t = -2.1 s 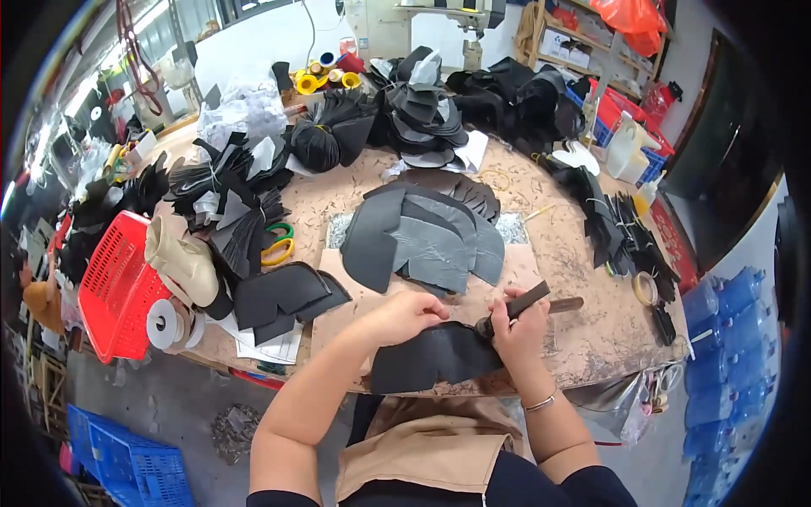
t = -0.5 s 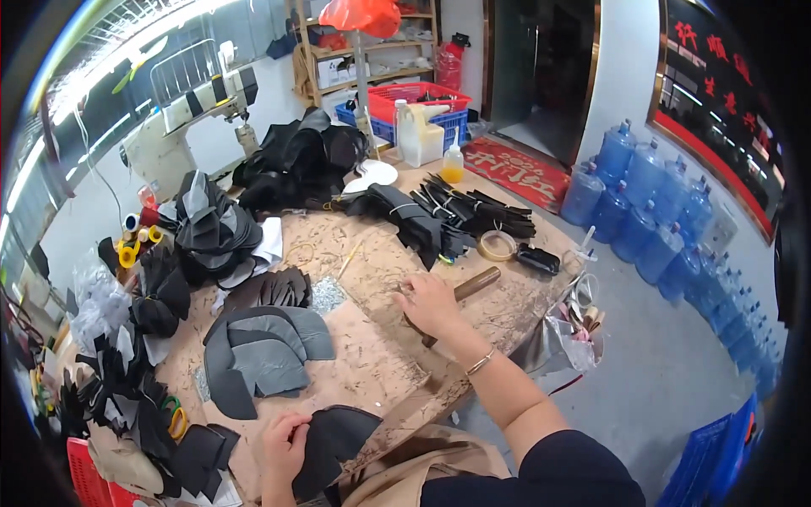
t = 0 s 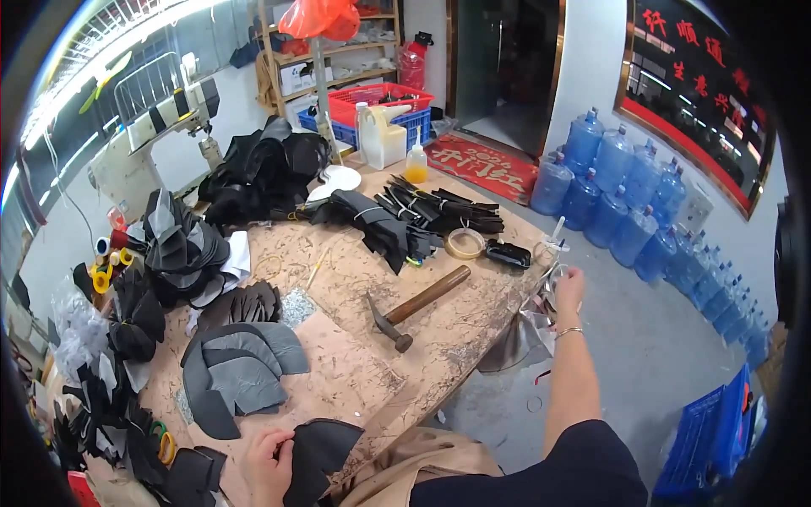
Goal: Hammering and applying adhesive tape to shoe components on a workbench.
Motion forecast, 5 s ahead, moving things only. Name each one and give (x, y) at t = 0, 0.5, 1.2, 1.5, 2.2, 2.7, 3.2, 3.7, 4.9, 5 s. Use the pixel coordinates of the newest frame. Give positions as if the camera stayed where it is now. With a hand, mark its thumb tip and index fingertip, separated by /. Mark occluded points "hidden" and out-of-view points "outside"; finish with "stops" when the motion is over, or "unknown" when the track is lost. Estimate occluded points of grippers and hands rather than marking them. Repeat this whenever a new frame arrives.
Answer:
black notched leather shoe piece: (317, 456) (314, 447) (287, 473) (287, 473) (287, 473) (287, 473) (287, 473) (287, 473) (303, 459) (304, 459)
thin white tape roll: (556, 276) (577, 293) (210, 450) (176, 459) (208, 453) (239, 471) (349, 499) (319, 480) (272, 430) (277, 430)
left hand: (287, 443)/(288, 437) (290, 433)/(288, 425) (243, 459)/(221, 434) (209, 466)/(198, 459) (239, 470)/(223, 466) (260, 479)/(253, 483) (348, 491)/(343, 486) (313, 497)/(306, 493) (339, 471)/(300, 465) (342, 470)/(298, 461)
right hand: (568, 269)/(569, 269) (597, 275)/(600, 272) (234, 395)/(225, 411) (236, 423)/(228, 420) (242, 458)/(236, 456) (309, 494)/(296, 490) (364, 499)/(340, 500) (325, 493)/(313, 490) (286, 441)/(292, 434) (288, 438)/(291, 432)

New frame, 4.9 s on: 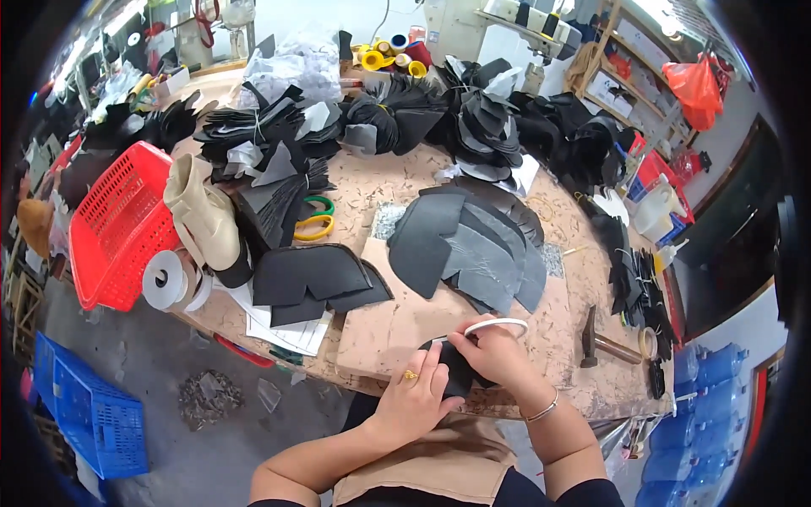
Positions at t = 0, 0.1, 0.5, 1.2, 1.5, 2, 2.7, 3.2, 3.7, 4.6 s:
black notched leather shoe piece: (459, 368) (459, 368) (458, 366) (461, 362) (476, 362) (476, 363) (486, 363) (480, 363) (474, 363) (467, 356)
thin white tape roll: (495, 330) (499, 332) (503, 344) (512, 340) (527, 331) (528, 338) (549, 351) (548, 359) (552, 365) (639, 463)
left hand: (457, 400)/(442, 368) (459, 401)/(444, 363) (459, 394)/(444, 350) (457, 383)/(450, 339) (462, 377)/(457, 337) (463, 369)/(467, 334) (465, 364)/(475, 334) (463, 359)/(479, 332) (463, 359)/(481, 335) (440, 364)/(450, 344)
right hand: (453, 338)/(458, 338) (455, 338)/(461, 336) (460, 336)/(464, 330) (468, 335)/(473, 335) (480, 332)/(486, 330) (482, 334)/(486, 336) (502, 341)/(507, 341) (497, 347)/(503, 346) (495, 351)/(500, 349) (640, 442)/(644, 434)

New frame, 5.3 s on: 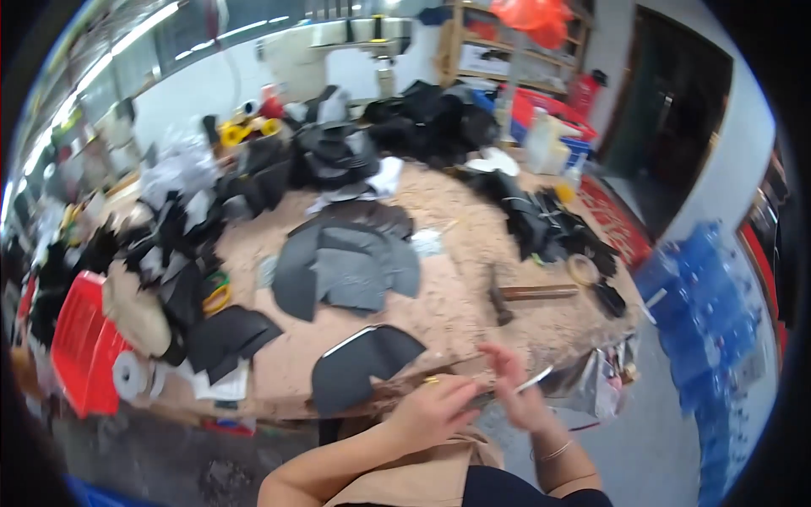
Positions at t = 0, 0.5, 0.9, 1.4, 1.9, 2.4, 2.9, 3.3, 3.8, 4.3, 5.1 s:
black notched leather shoe piece: (361, 361) (361, 361) (361, 361) (361, 361) (371, 359) (379, 360) (361, 361) (364, 369) (354, 364) (375, 351) (386, 358)
thin white tape roll: (526, 383) (456, 401) (498, 415) (675, 310) (638, 323) stops
left hand: (474, 412)/(482, 385) (430, 401)/(438, 385) (461, 421)/(463, 412) (462, 440)/(462, 443) (364, 345)/(361, 330) (361, 335)/(358, 328) (357, 342)/(355, 340) (352, 349)/(347, 350) (248, 380)/(243, 382) (228, 392)/(231, 386) (386, 327)/(390, 321)
right hand: (493, 385)/(488, 348) (493, 424)/(481, 408) (529, 394)/(523, 427) (662, 312)/(660, 312) (586, 314)/(599, 299) (381, 336)/(377, 325) (369, 343)/(365, 338) (364, 351)/(362, 346) (382, 335)/(377, 331) (495, 283)/(506, 276) (486, 281)/(491, 278)

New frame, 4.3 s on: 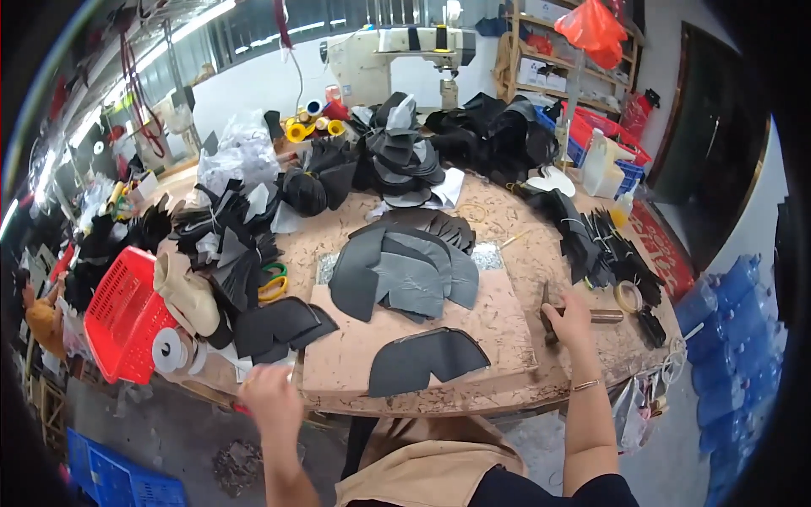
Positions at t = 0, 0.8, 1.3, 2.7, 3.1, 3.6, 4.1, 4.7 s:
wooden-handled hammer: (583, 316) (582, 311) (545, 305) (490, 291) (486, 284) (484, 277) (485, 278) (475, 289)
black notched leather shoe piece: (427, 356) (436, 364) (438, 372) stops
left hand: (273, 378)/(277, 373) (441, 334)/(445, 329) (435, 345)/(444, 338) (427, 354)/(442, 338) (426, 356)/(439, 342) stops
right hand: (547, 302)/(558, 296) (542, 300)/(547, 297) (534, 296)/(534, 305) (453, 304)/(464, 308) (448, 310)/(454, 314) (452, 301)/(459, 307) (451, 298)/(457, 304) (447, 305)/(454, 311)

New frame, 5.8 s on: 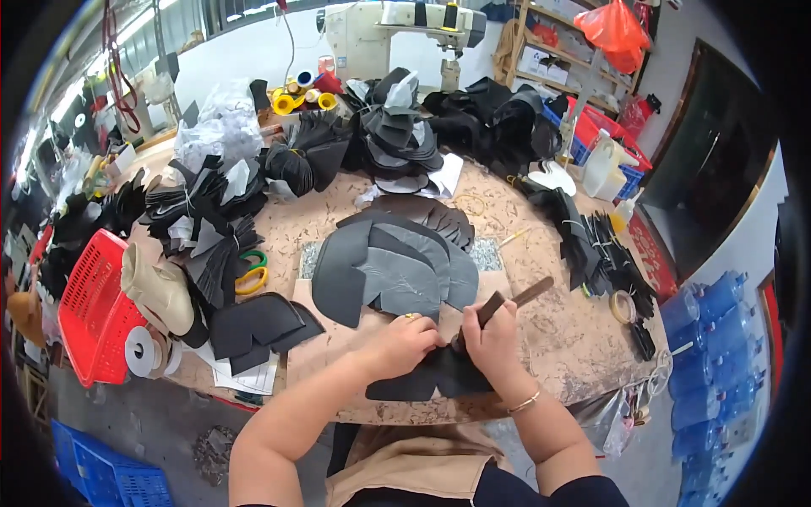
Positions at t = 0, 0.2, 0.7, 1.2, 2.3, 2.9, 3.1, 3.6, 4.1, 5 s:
wooden-handled hammer: (502, 311) (502, 296) (506, 302) (488, 304) (474, 304) (469, 303) (470, 303) (461, 306) (452, 300) (446, 297)
black notched leather shoe piece: (437, 373) (436, 370) (437, 368) (434, 372) (421, 374) stops
left hand: (425, 348)/(439, 343) (421, 351)/(435, 347) (413, 352)/(428, 347) (413, 353)/(429, 347) (407, 354)/(417, 348) (397, 355)/(409, 348) (392, 360)/(407, 353) (394, 361)/(403, 353) (393, 364)/(399, 355) (386, 367)/(394, 354)
right hand: (466, 309)/(470, 315) (468, 299)/(472, 308) (471, 300)/(475, 310) (448, 311)/(454, 316) (427, 311)/(435, 317) (422, 311)/(430, 317) (428, 310)/(434, 317) (418, 310)/(424, 319) (409, 310)/(415, 316) (396, 314)/(406, 319)

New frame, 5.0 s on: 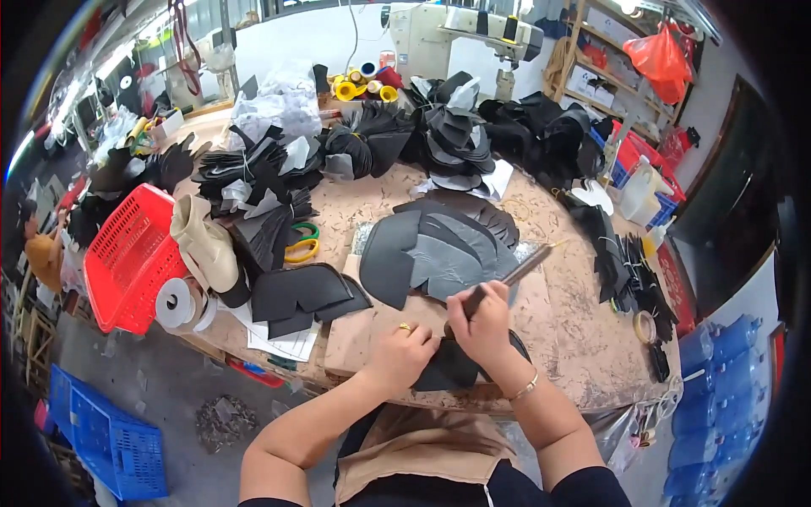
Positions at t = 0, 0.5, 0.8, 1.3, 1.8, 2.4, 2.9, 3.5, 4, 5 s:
wooden-handled hammer: (497, 289) (499, 287) (495, 290) (494, 300) (489, 287) (488, 300) (532, 315) (543, 299) (527, 301) (524, 301)
black notched leather shoe piece: (452, 364) (452, 365) (452, 364) (451, 364) (457, 365) (454, 367) (477, 379) (483, 378) stops
left hand: (425, 352)/(434, 340) (422, 355)/(434, 343) (424, 354)/(436, 342) (421, 356)/(428, 341) (420, 365)/(432, 344) (424, 356)/(432, 341) (453, 347)/(467, 333) (446, 354)/(460, 340) (441, 361)/(457, 345) (443, 368)/(456, 342)
right hand: (448, 299)/(456, 305) (455, 297)/(464, 300) (448, 303)/(455, 309) (445, 307)/(453, 313) (446, 306)/(454, 310) (446, 307)/(454, 310) (486, 315)/(491, 318) (500, 296)/(509, 306) (486, 301)/(491, 309) (485, 308)/(491, 312)

